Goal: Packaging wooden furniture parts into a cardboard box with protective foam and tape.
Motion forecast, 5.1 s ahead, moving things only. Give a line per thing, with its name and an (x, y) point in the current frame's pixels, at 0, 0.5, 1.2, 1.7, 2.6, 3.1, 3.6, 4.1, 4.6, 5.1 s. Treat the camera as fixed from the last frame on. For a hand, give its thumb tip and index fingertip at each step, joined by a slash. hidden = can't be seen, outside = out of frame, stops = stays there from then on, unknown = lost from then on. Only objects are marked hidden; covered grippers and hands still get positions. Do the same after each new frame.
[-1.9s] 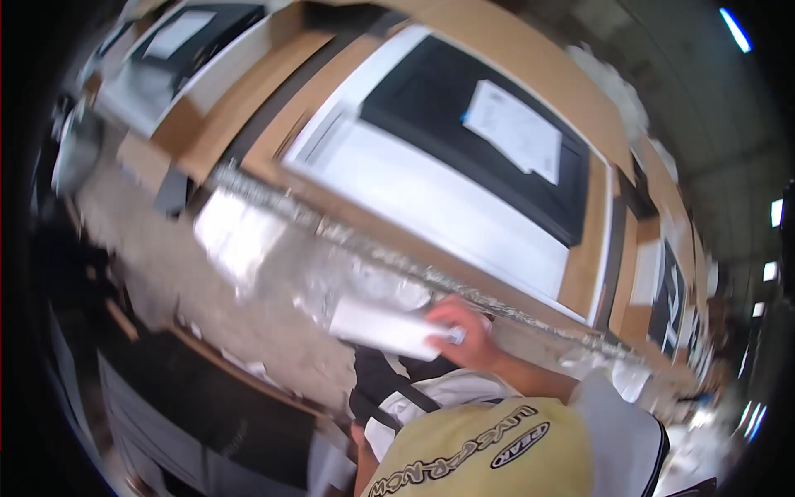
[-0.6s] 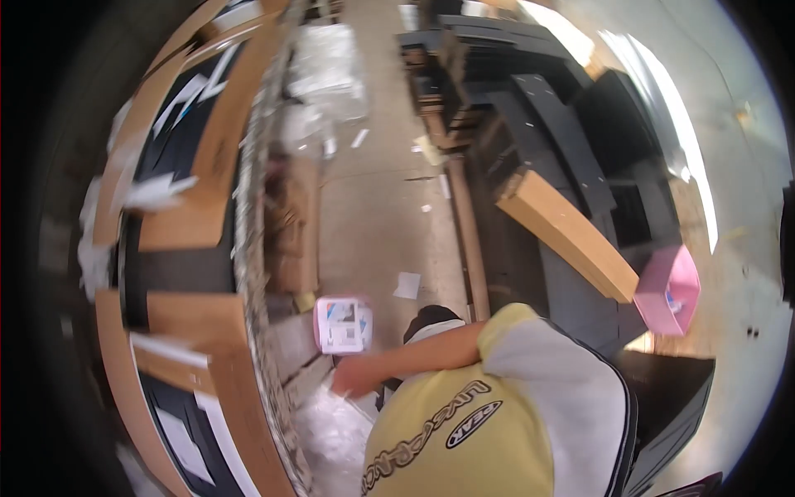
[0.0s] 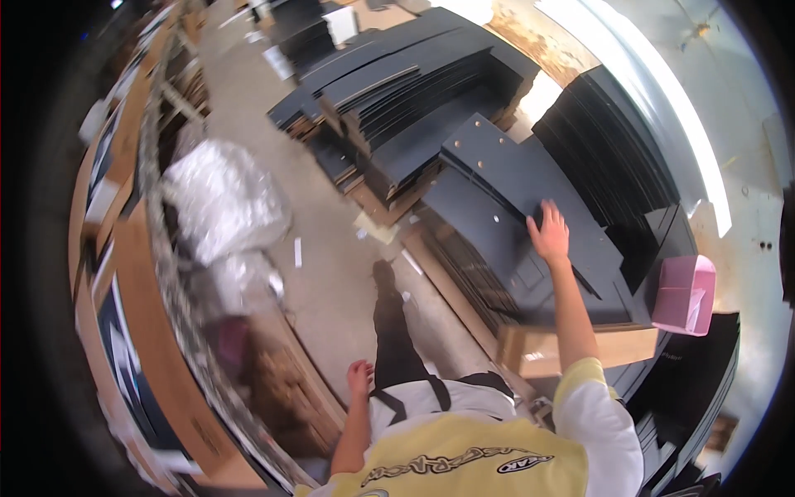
long plain dark panel: (435, 137) (401, 116) (402, 69) (365, 38) outside (554, 122) (564, 142) (516, 172) (486, 160) (414, 14)
long dark panel with drilled holes: (528, 193) (528, 193) (528, 193) (528, 193) (528, 193) (528, 193) (523, 179) (511, 179) hidden hidden
left hand: (363, 361)/(365, 361) (395, 179)/(385, 192) (367, 165)/(362, 174) (339, 138)/(340, 151) (316, 125)/(329, 129) (423, 146)/(407, 150) (489, 149)/(495, 129) (483, 177)/(473, 166) (485, 166)/(469, 160) (388, 75)/(416, 78)
right hand: (529, 221)/(544, 203) (534, 236)/(547, 204) (515, 211)/(525, 197) (411, 132)/(404, 136) (407, 161)/(420, 164) (491, 202)/(482, 211) (506, 215)/(501, 224) (522, 246)/(507, 252) (519, 238)/(502, 248) (369, 115)/(401, 156)

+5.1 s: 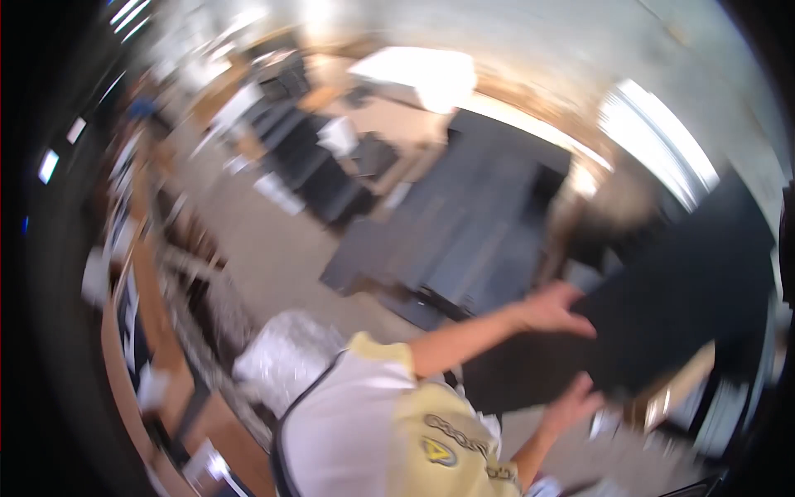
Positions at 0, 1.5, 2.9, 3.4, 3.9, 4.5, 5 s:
long plain dark panel: (634, 317) (528, 332) hidden hidden hidden hidden hidden
left hand: (583, 333)/(582, 308) (493, 307)/(489, 321) unknown
right hand: (585, 373)/(586, 369) (559, 419)/(558, 416) unknown

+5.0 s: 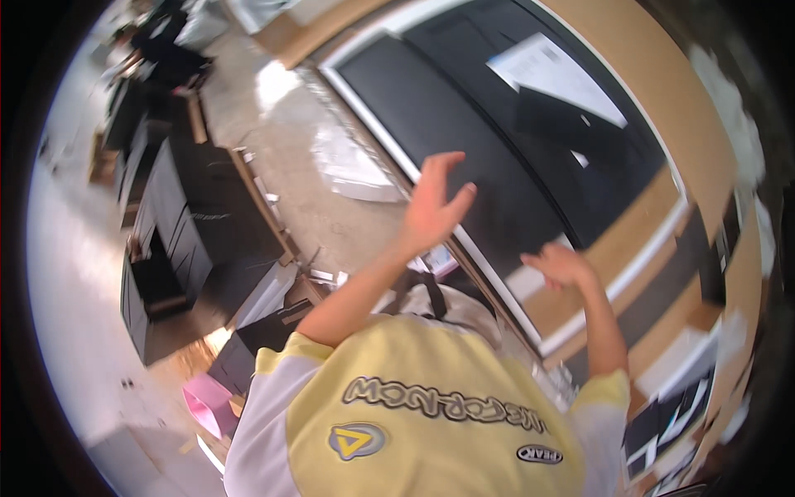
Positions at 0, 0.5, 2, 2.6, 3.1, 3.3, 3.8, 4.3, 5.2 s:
short dark panel with corner holes: hidden hidden (502, 488) (502, 488) (502, 488) (499, 487) (502, 496) outside outside
short dark panel with corner holes: hidden hidden hidden hidden (476, 488) (473, 488) outside outside outside
left hand: (470, 189)/(461, 157) (512, 262)/(530, 212) outside (529, 423)/(532, 415) (525, 479)/(531, 475) (512, 478)/(517, 476) (516, 486)/(517, 485) outside outside
right hand: (522, 259)/(551, 282) (536, 240)/(545, 245) (417, 466)/(421, 459) outside (489, 485)/(494, 478) (486, 478)/(490, 472) (495, 489)/(497, 486) outside outside

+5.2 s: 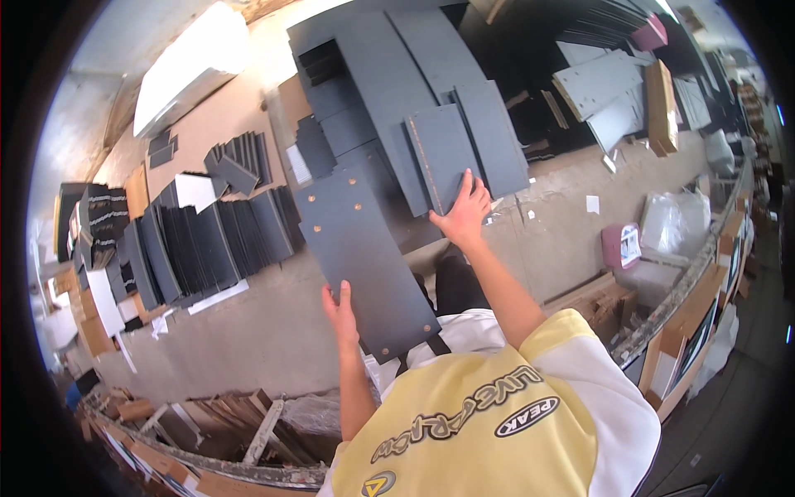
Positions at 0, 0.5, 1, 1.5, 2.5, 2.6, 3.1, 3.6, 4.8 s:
short dark panel with corner holes: (306, 234) (303, 194) hidden hidden hidden hidden hidden hidden (704, 305)
short dark panel with corner holes: (366, 263) (365, 261) (401, 239) (664, 193) (719, 287) (720, 290) (710, 310) (711, 309) hidden
narrow dark board: (493, 139) (487, 127) (572, 186) (708, 296) (685, 327) (685, 325) (692, 333) stops
left hand: (343, 285)/(341, 281) (339, 285)/(335, 279) (410, 264)/(389, 251) (685, 188)/(676, 181) (728, 277)/(724, 277) (728, 280)/(724, 281) (710, 301)/(704, 302) (716, 306)/(711, 301) (696, 309)/(699, 314)
right hand: (437, 212)/(475, 171) (484, 176)/(515, 138) (588, 223)/(568, 197) (694, 308)/(703, 312) (682, 333)/(682, 346) (682, 337)/(681, 348) (704, 327)/(699, 328) (700, 321)/(694, 321) (687, 329)/(683, 334)

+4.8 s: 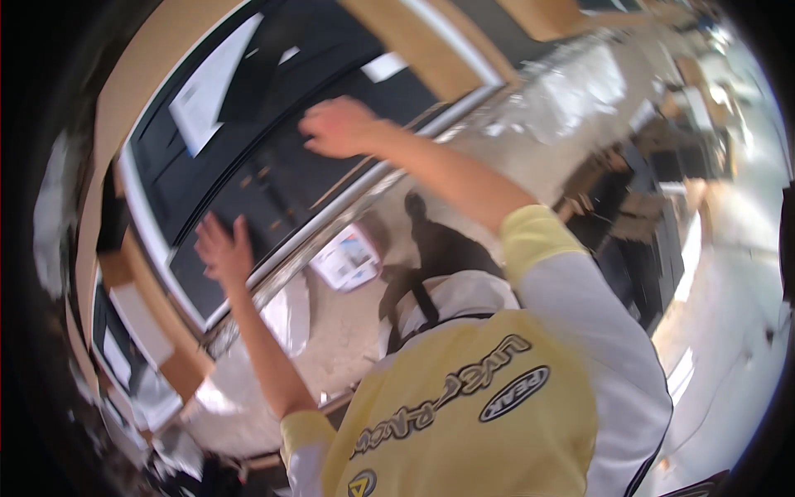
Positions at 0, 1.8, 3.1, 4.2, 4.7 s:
short dark panel with corner holes: (224, 242) hidden hidden (284, 153) (284, 153)
long white foam strip: hidden hidden (614, 98) (422, 38) (441, 37)
short white foam strip: hidden hidden (475, 160) (343, 171) (361, 136)
left hand: (240, 221)/(208, 216) (487, 117)/(482, 110) (502, 141)/(492, 141) (347, 150)/(321, 139) (357, 103)/(345, 86)

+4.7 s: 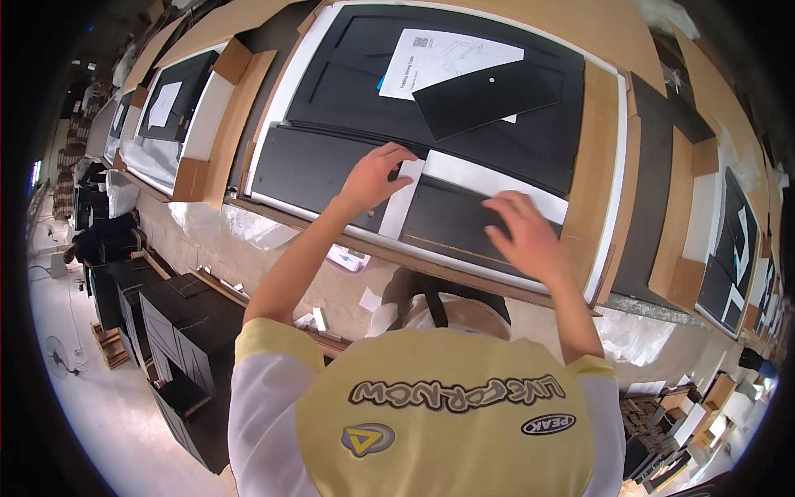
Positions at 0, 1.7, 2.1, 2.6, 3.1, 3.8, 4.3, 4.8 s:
short white foam strip: (401, 199) hidden hidden hidden hidden (426, 244) stops
long narrow cardboard box: hidden outside outside (310, 495) (295, 451) (209, 347) (169, 175) (204, 127)
long white foam sheet: hidden outside outside outside outside (188, 436) (115, 315) (95, 247)
left hand: (408, 183)/(414, 163) (493, 471)/(471, 471) outside outside outside (224, 411)/(212, 406) (148, 302)/(142, 298) (132, 250)/(128, 246)
right hand: (497, 230)/(495, 201) outside/(492, 495) (344, 460)/(314, 461) (327, 461)/(304, 448) (327, 433)/(312, 415) (262, 350)/(250, 324) (176, 204)/(184, 177) (205, 153)/(218, 134)

